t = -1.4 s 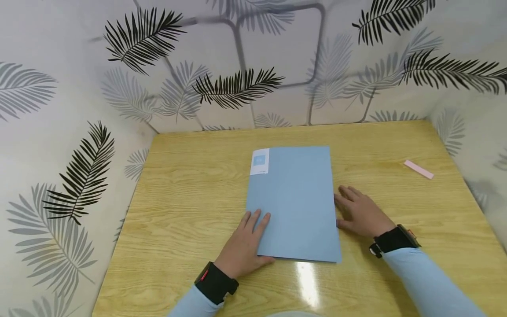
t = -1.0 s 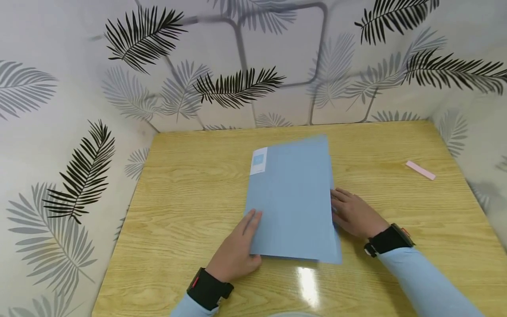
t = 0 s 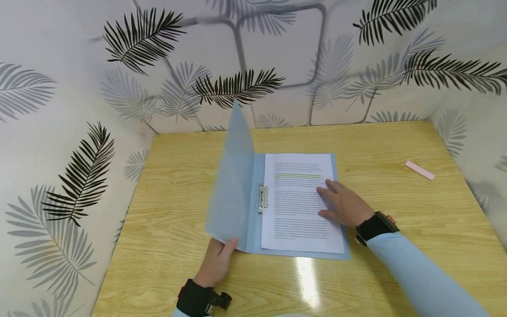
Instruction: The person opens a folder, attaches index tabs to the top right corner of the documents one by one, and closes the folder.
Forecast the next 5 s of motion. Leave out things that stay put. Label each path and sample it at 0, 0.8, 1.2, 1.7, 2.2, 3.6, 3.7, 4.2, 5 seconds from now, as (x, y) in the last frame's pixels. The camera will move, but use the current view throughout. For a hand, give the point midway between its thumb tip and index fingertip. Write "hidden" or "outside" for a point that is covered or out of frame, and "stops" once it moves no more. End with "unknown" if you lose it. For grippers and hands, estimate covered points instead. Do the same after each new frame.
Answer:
light blue document folder: (273, 199) (258, 201) (258, 201) (258, 200) (260, 201) (278, 209) stops
left hand: (239, 224) (179, 214) (213, 217) (260, 205) (269, 198) (280, 210) (280, 210) (279, 211) (283, 212)
right hand: (314, 198) (317, 195) (318, 194) (297, 192) (286, 193) (303, 201) (303, 201) (310, 200) (400, 162)

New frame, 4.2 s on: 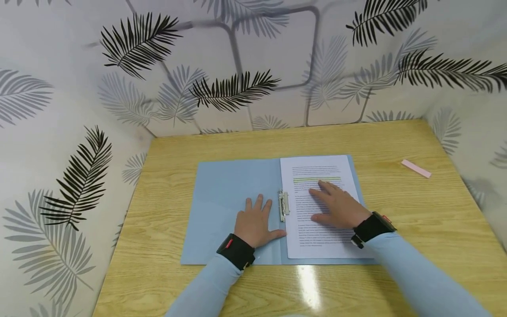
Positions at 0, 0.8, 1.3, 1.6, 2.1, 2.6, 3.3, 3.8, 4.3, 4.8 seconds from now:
pink index tab pad: (416, 168) (410, 165) (412, 168) (403, 171) (329, 190) (299, 221) (294, 214) (296, 213) (295, 208) (297, 205)
left hand: (278, 211) (282, 212) (285, 208) (285, 207) (286, 207) (293, 217) (288, 211) (291, 211) (289, 209) (288, 204)
right hand: (308, 200) (396, 161) (401, 167) (390, 169) (323, 189) (294, 212) (297, 203) (297, 204) (301, 197) (296, 203)

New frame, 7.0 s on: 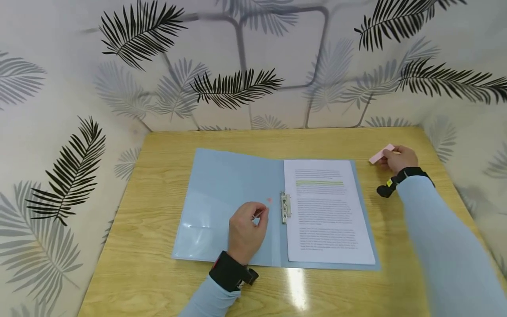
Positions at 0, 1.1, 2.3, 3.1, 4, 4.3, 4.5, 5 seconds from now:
pink index tab pad: (382, 154) (372, 153) stops
single pink index tab: (265, 203) (268, 207) (276, 225) (282, 224) (293, 221) (301, 220) (302, 220) (332, 186)
left hand: (267, 205) (269, 208) (281, 214) (285, 217) (285, 219) (289, 219) (293, 218) (297, 220)
right hand: (377, 149) (372, 145) (289, 214) (287, 222) (297, 215) (294, 214) (292, 215) (317, 185)

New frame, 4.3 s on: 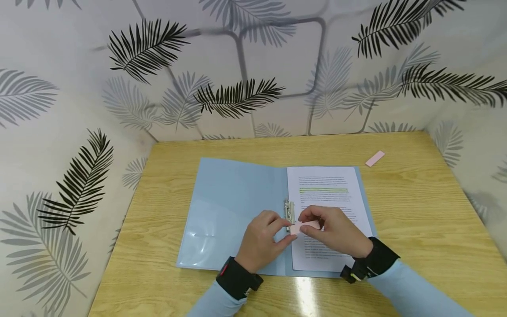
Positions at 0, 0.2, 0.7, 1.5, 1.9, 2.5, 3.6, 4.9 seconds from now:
single pink index tab: (303, 226) (305, 226) (335, 192) (348, 168) stops
left hand: (292, 226) (296, 225) (300, 227) (306, 239) (306, 240) unknown
right hand: (296, 221) (295, 221) (320, 191) (335, 168) (334, 170) stops

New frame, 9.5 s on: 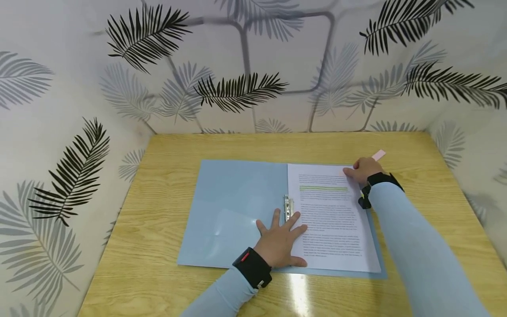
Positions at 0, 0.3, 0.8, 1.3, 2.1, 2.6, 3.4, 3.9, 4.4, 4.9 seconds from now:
right hand: (343, 170) (345, 169) (341, 172) (348, 169) (352, 204) (346, 211) (348, 210) (351, 211) stops

